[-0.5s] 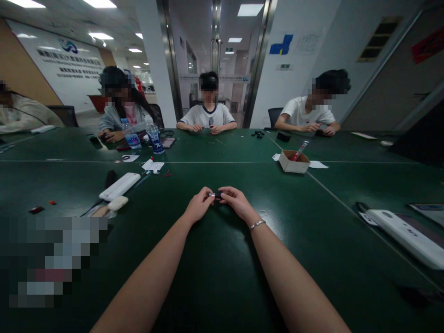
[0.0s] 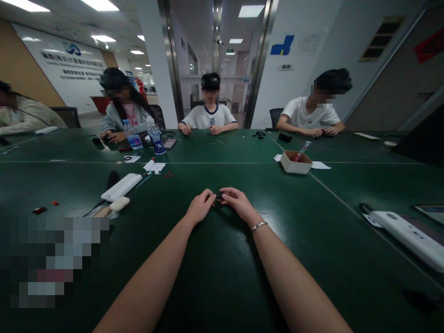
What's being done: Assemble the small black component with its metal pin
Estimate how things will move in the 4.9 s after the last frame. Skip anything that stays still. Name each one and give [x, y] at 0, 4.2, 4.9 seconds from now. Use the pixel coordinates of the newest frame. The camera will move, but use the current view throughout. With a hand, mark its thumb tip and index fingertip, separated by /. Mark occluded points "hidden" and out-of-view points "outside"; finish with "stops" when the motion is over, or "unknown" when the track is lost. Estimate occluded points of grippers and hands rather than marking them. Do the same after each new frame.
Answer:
left hand: [214, 195]/[214, 202] [127, 238]/[125, 222] [219, 194]/[218, 182]

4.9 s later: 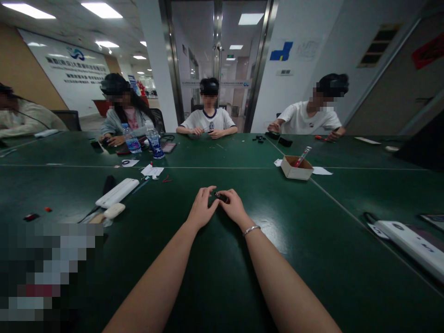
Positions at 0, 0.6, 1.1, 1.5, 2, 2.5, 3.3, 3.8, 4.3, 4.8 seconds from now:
left hand: [218, 201]/[217, 188] [215, 197]/[215, 193] [215, 194]/[214, 200] [214, 193]/[212, 205] [215, 196]/[215, 202] [213, 194]/[214, 191] [213, 195]/[215, 192] stops

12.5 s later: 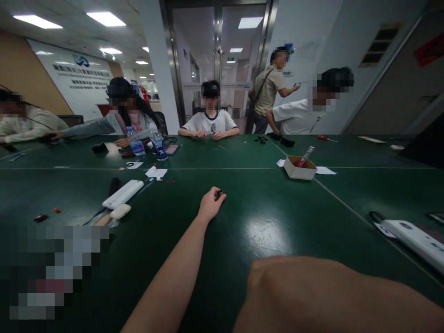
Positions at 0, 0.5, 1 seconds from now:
left hand: [224, 195]/[222, 193] [223, 194]/[221, 192] [218, 186]/[217, 186]

